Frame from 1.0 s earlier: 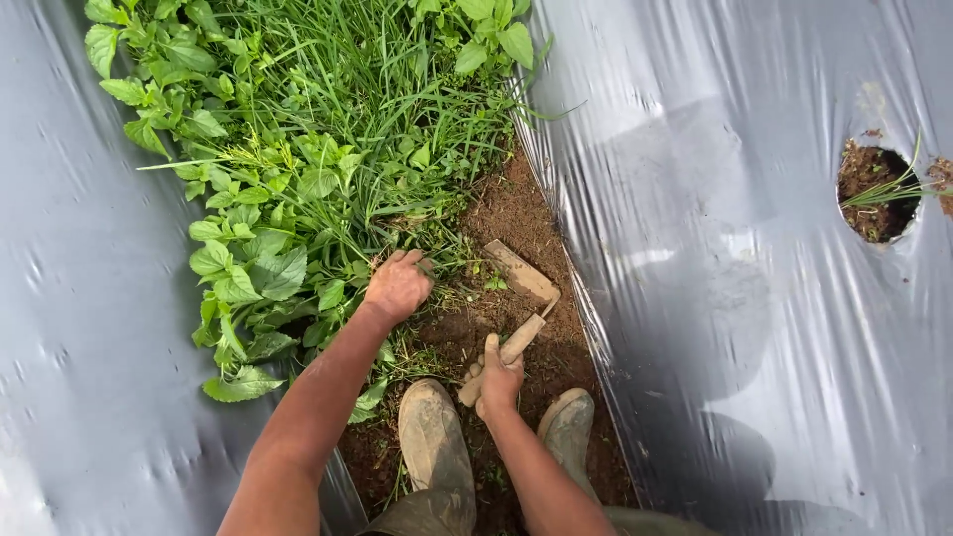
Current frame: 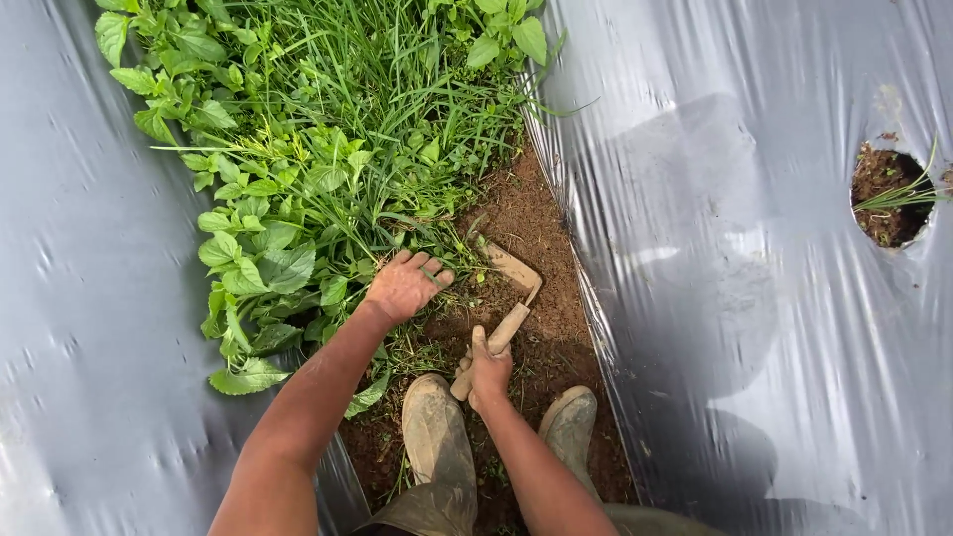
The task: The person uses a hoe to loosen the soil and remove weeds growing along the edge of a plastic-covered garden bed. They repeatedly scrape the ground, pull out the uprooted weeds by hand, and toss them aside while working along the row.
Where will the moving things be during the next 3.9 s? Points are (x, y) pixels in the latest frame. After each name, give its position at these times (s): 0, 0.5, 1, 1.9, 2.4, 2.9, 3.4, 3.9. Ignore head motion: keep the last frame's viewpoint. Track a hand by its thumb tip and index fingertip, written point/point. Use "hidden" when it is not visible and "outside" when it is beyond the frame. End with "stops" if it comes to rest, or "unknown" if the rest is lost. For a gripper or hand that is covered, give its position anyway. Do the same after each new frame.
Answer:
small hand hoe with wooden handle: (517, 310) (527, 285) (520, 303) (529, 306) (531, 318) (530, 307) (506, 337) (538, 330)
clump of green grassy weeds: (405, 241) (406, 243) (403, 252) (386, 259) (381, 263) (371, 280) (360, 287) (361, 294)
left hand: (416, 294)/(437, 289) (437, 292)/(439, 291) (420, 280)/(423, 285) (403, 267)/(395, 281) (402, 315)/(416, 315) (389, 329)/(406, 326) (378, 343)/(422, 323) (389, 346)/(419, 318)
right hand: (478, 329)/(481, 338) (493, 303)/(494, 315) (486, 317)/(486, 329) (490, 320)/(491, 333) (497, 345)/(497, 351) (491, 326)/(492, 337) (479, 369)/(481, 375) (495, 361)/(506, 367)

